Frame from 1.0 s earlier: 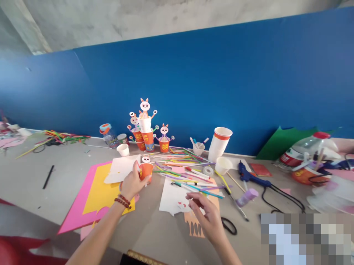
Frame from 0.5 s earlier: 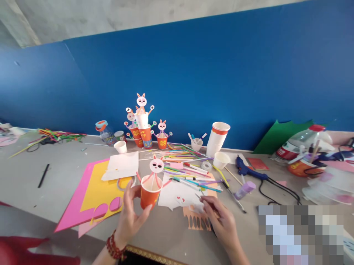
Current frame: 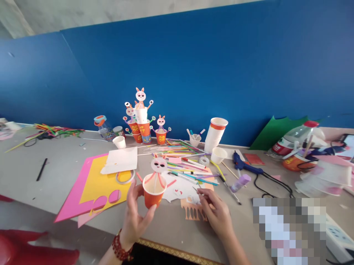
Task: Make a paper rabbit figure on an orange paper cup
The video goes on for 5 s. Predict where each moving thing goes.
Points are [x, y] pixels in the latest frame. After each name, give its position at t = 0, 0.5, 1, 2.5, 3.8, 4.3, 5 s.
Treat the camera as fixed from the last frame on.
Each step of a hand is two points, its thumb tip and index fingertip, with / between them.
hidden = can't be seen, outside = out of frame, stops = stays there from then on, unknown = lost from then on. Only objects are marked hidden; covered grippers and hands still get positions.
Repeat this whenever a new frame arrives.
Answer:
orange paper cup with rabbit figure: [154, 191] [148, 187] [152, 186] [154, 183] stops
black-handled scissors: [215, 200] [215, 200] [215, 200] [215, 200] [212, 199] [218, 199] [204, 211]
small white paper scrap: hidden hidden hidden [193, 213] [181, 181] [181, 194] [187, 194]
left hand: [152, 201]/[135, 180] [145, 192]/[136, 174] [145, 190]/[138, 174] [195, 204]/[194, 201] [176, 183]/[175, 188] [184, 189]/[182, 196] [188, 192]/[185, 199]
right hand: [202, 196]/[198, 192] [200, 197]/[197, 192] [206, 194]/[202, 191] [207, 205]/[207, 192] [216, 214]/[220, 212] [227, 214]/[229, 214] [200, 231]/[209, 235]

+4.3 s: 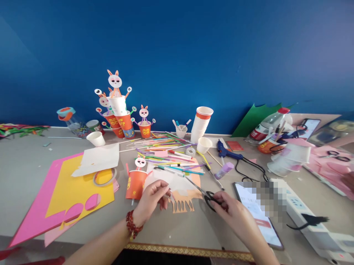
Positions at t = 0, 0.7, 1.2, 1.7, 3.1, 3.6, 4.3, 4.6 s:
black-handled scissors: [205, 194] [190, 214] [190, 212] [203, 197] stops
small white paper scrap: [168, 191] [174, 190] [177, 189] [150, 168] hidden hidden hidden hidden
small white cut-down paper cup: [96, 138] [96, 138] [96, 138] [96, 138] [123, 148] [122, 139] stops
left hand: [170, 186]/[168, 192] [174, 188]/[172, 194] [177, 192]/[174, 199] [141, 173]/[146, 173] [122, 149]/[122, 152] [124, 142]/[125, 142] [125, 143]/[125, 144] [122, 144]/[123, 145]
right hand: [212, 202]/[214, 201] [187, 225]/[196, 226] [191, 220]/[203, 224] [205, 205]/[208, 210] [203, 204]/[204, 207] stops

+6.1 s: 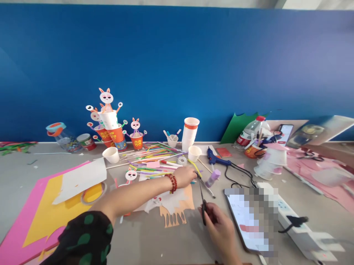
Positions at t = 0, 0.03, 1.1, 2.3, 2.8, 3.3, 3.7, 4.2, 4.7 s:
black-handled scissors: [203, 205] [203, 203] [195, 205] [196, 204] [188, 199] [189, 204] [185, 197] [182, 193] [180, 194]
left hand: [193, 178]/[195, 181] [193, 177]/[195, 180] [116, 152]/[120, 152] [111, 145]/[110, 148] [135, 167]/[136, 168] [149, 163]/[148, 162] unknown
right hand: [203, 209]/[204, 211] [203, 209]/[204, 211] [197, 211]/[198, 210] [195, 208]/[197, 210] [190, 205]/[191, 205] [194, 208]/[196, 207] [192, 202]/[192, 200] [190, 199]/[190, 196] [173, 175]/[169, 175]

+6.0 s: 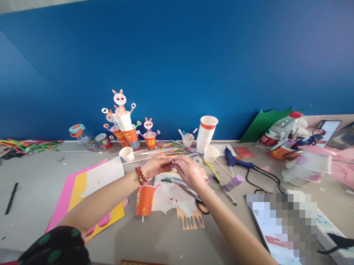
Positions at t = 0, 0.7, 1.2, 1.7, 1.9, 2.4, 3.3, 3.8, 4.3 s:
left hand: [173, 160]/[176, 160] [125, 150]/[127, 150] [157, 167]/[158, 169] [170, 176]/[170, 178] [170, 178]/[171, 179] [182, 171]/[182, 171] [176, 169]/[178, 169] [127, 146]/[129, 148] [131, 151]/[134, 152]
right hand: [177, 165]/[172, 165] [168, 173]/[165, 174] [165, 169]/[165, 170] [185, 177]/[183, 179] [186, 178]/[184, 180] [187, 171]/[186, 174] [181, 170]/[180, 171] [175, 172]/[172, 173] [170, 190]/[170, 189]

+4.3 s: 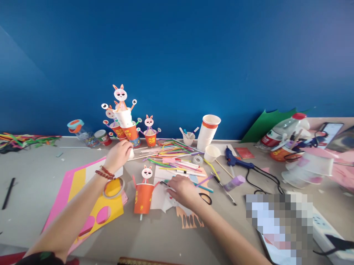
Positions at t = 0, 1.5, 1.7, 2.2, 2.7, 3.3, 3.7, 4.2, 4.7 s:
orange paper cup with rabbit figure: [144, 199] [149, 186] stops
purple glue stick: [233, 183] [233, 183] [233, 183] [233, 183] [233, 183] [233, 183] [233, 183] [234, 182] [199, 212]
purple glue stick cap: [240, 180] [240, 180] [240, 180] [240, 180] [240, 180] [240, 180] [240, 180] [239, 179] [189, 208]
small paper paw cutout with red heart: [171, 197] [171, 197] [171, 197] [171, 197] [172, 198] [177, 200] [178, 202] hidden hidden
left hand: [131, 148]/[134, 149] [151, 188]/[139, 172] [149, 188]/[142, 175] [148, 190]/[143, 177] [147, 190]/[144, 179] [173, 199]/[175, 202] [175, 201]/[176, 205] [180, 208]/[184, 211] [189, 215]/[190, 202]
right hand: [170, 189]/[170, 188] [174, 198]/[171, 194] [175, 195]/[173, 191] [180, 199]/[176, 197] [183, 198]/[179, 198] [182, 201]/[182, 202] [190, 203]/[190, 206] [230, 184]/[232, 181] [195, 215]/[192, 212]

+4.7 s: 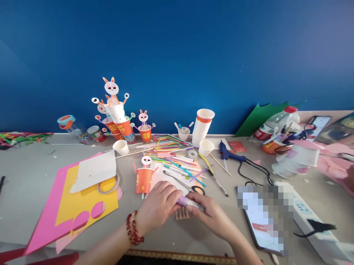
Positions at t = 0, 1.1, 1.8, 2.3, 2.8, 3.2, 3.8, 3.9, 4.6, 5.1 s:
purple glue stick: [191, 204] [207, 197] [207, 205] [190, 212] [188, 211] [189, 209] [188, 208] [190, 208] [192, 209] [188, 208]
purple glue stick cap: [181, 200] [170, 181] stops
small paper paw cutout with red heart: hidden hidden [180, 196] [175, 189] stops
left hand: [181, 207]/[182, 195] [180, 201]/[180, 198] [180, 195]/[179, 196] [173, 188]/[172, 191] [171, 190]/[173, 191] [171, 190]/[173, 191] [170, 190]/[172, 191] stops
right hand: [187, 206]/[184, 204] [209, 197]/[206, 195] [203, 204]/[203, 198] [187, 209]/[185, 203] [185, 208]/[182, 201] [185, 206]/[181, 200] [184, 205]/[181, 200] [185, 204]/[181, 199] [186, 205]/[184, 200] [183, 206]/[182, 201]

